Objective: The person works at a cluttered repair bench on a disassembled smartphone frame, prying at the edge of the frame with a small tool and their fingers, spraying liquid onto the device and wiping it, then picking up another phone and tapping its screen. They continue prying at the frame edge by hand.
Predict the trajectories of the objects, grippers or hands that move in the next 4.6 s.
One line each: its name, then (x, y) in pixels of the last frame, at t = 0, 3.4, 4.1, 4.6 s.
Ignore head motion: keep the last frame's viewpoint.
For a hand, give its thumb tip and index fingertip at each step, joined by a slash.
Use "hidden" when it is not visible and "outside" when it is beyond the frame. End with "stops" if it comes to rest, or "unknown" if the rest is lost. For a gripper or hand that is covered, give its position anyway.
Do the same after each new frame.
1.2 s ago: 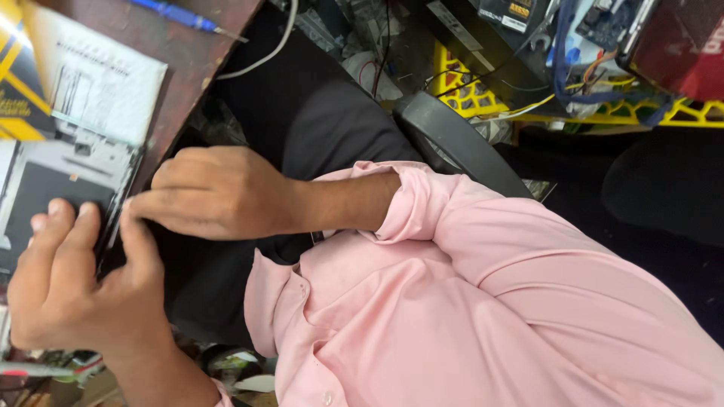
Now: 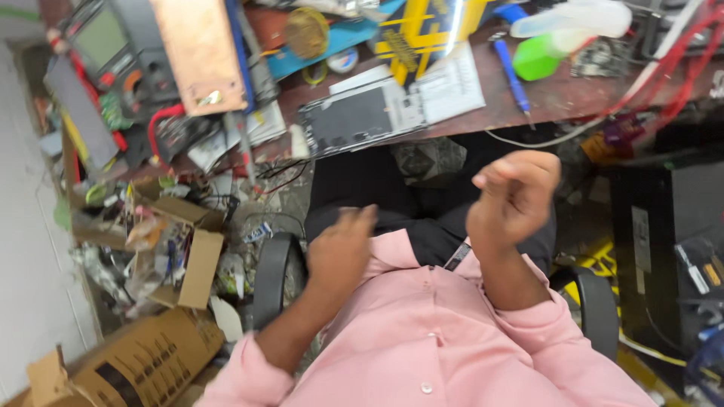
left hand: (373, 230)/(378, 209) outside unknown
right hand: (494, 166)/(502, 165) (328, 141)/(334, 138) (101, 107)/(94, 123) unknown

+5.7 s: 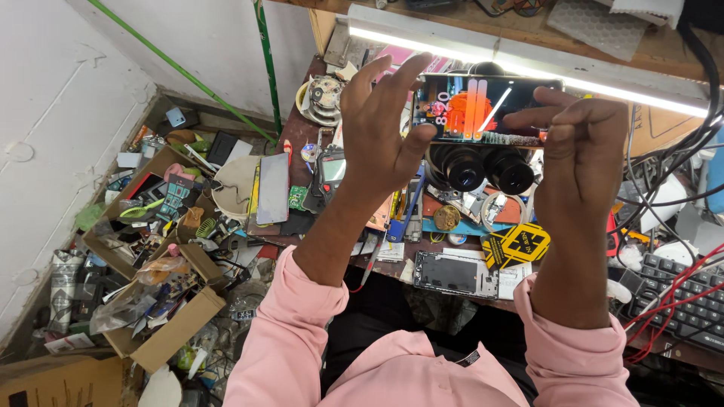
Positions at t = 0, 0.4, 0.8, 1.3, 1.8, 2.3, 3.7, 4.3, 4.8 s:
smartphone with lit screen: (484, 110) (493, 107) (493, 106) (505, 101) (518, 115) hidden hidden hidden hidden
yellow and black screen protector pack: (517, 245) (517, 245) (517, 245) (517, 245) (517, 245) (517, 245) (517, 245) (517, 245) (577, 266)
small thin metal blade: hidden hidden hidden hidden hidden hidden hidden (565, 349) (595, 353)
left hand: (431, 130)/(420, 52) (430, 118)/(460, 33) (417, 130)/(451, 51) (434, 132)/(463, 56) (406, 156)/(440, 77) (455, 283)/(445, 280) (464, 350)/(454, 346) (537, 276)/(535, 251) (580, 273)/(588, 270)
right hand: (556, 122)/(559, 119) (568, 115)/(573, 108) (547, 107)/(558, 106) (587, 126)/(592, 128) (620, 155)/(624, 157) (499, 301)/(503, 299) (484, 357)/(499, 346) (565, 353)/(575, 365) (593, 357)/(603, 369)

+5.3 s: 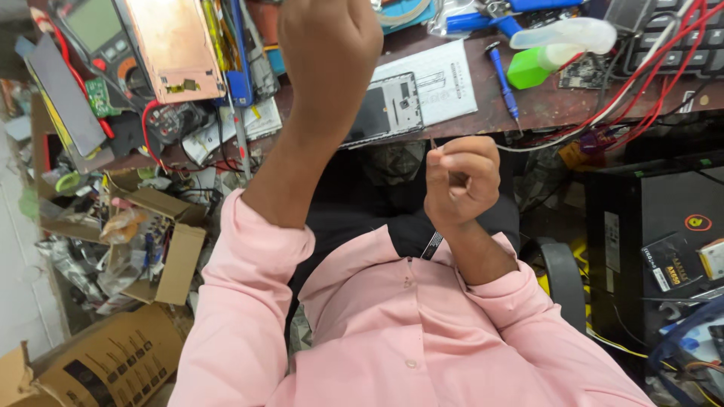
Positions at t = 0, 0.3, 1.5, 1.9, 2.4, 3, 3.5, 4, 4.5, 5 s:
disassembled smartphone frame: (373, 112) (373, 112) (402, 103) (399, 106) stops
small thin metal blade: (434, 145) (413, 138) (359, 121) (353, 119) (355, 119) (353, 118) stops
left hand: (348, 1)/(346, 12) (316, 120)/(313, 116) (328, 123)/(318, 105) (327, 119)/(318, 102) (329, 116)/(319, 100) (329, 116)/(321, 102) (330, 116)/(321, 103) (325, 116)/(319, 101) (320, 116)/(317, 101) (319, 117)/(316, 101)
right hand: (431, 151)/(447, 156) (380, 134)/(378, 126) (360, 127)/(362, 121) (356, 124)/(357, 116) (356, 125)/(359, 120) (353, 123)/(356, 116) (356, 125)/(360, 120) (357, 123)/(358, 118) stops

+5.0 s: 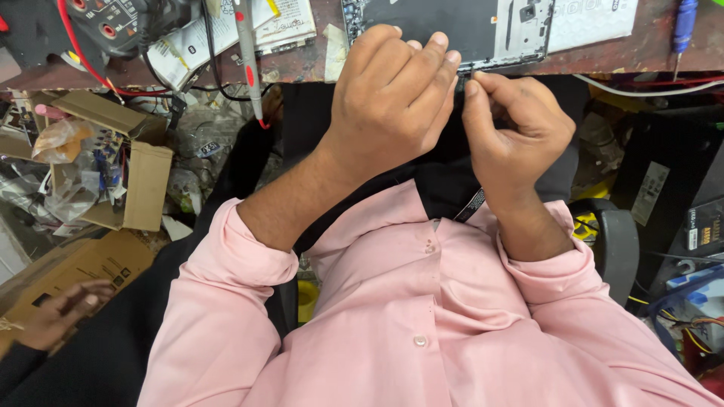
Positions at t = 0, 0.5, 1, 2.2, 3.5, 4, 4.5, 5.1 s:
disassembled smartphone frame: (448, 23) (449, 21) (449, 22) (450, 23) (449, 27) (448, 43) (477, 37) (476, 33)
small thin metal blade: (471, 75) (476, 69) (456, 73) (460, 75) (464, 70) (467, 78) (458, 81) (454, 85)
left hand: (443, 75)/(450, 50) (446, 74)/(470, 33) (429, 68)/(474, 9) (435, 69)/(479, 16) (408, 82)/(465, 23) (392, 110)/(436, 42) (414, 102)/(426, 15) (415, 93)/(425, 7)
right hand: (474, 82)/(481, 74) (480, 78)/(486, 68) (467, 82)/(471, 75) (469, 82)/(472, 75) (461, 85)/(465, 74) (469, 88)/(476, 81) (469, 93)/(473, 84) (460, 96)/(464, 85)

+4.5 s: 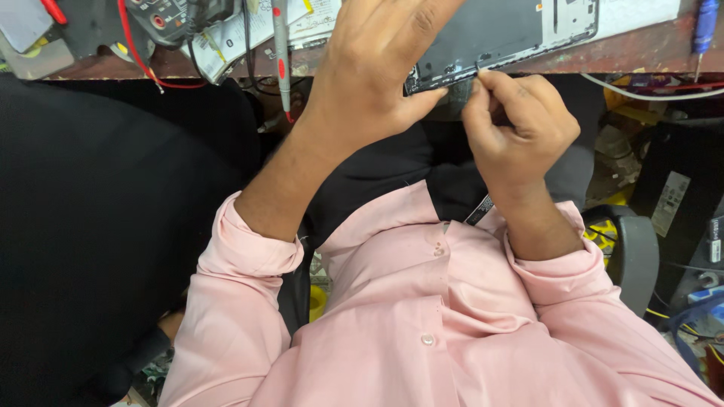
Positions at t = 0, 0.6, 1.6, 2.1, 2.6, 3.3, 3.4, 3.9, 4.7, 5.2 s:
disassembled smartphone frame: (496, 28) (495, 26) (494, 28) (498, 29) (493, 31) (511, 29) (514, 29) (509, 32) stops
small thin metal blade: (476, 70) (472, 74) (452, 82) (439, 82) (477, 69) (500, 63) (502, 62) (503, 65) (480, 112) (464, 128)
left hand: (433, 89)/outside (433, 80)/outside (429, 82)/(437, 2) (428, 82)/(437, 1) (428, 113)/(432, 31) (445, 88)/(431, 75) (442, 84)/(425, 73) (442, 150)/(426, 128) (469, 141)/(455, 109) (456, 133)/(445, 125)
right hand: (486, 82)/(490, 72) (478, 86)/(482, 73) (457, 92)/(457, 83) (446, 93)/(447, 84) (482, 83)/(483, 75) (502, 70)/(511, 64) (504, 69)/(514, 64) (508, 70)/(517, 63) (475, 113)/(491, 104) (459, 133)/(475, 122)

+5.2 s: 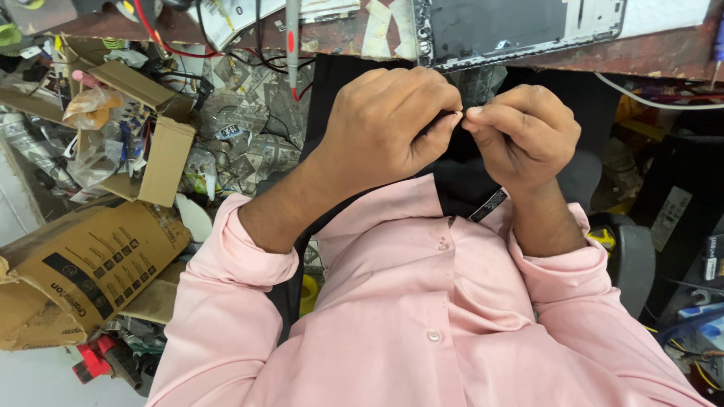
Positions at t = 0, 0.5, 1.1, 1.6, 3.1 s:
small thin metal blade: (464, 113) (478, 95) (477, 91) (465, 93) (534, 63)
left hand: (455, 115)/(444, 105) (375, 26)/(369, 14) (360, 22)/outside (339, 22)/outside (383, 40)/(360, 21)
right hand: (458, 118)/(475, 108) (475, 102)/(494, 94) (473, 95)/(487, 86) (465, 94)/(482, 89) (531, 76)/(541, 70)

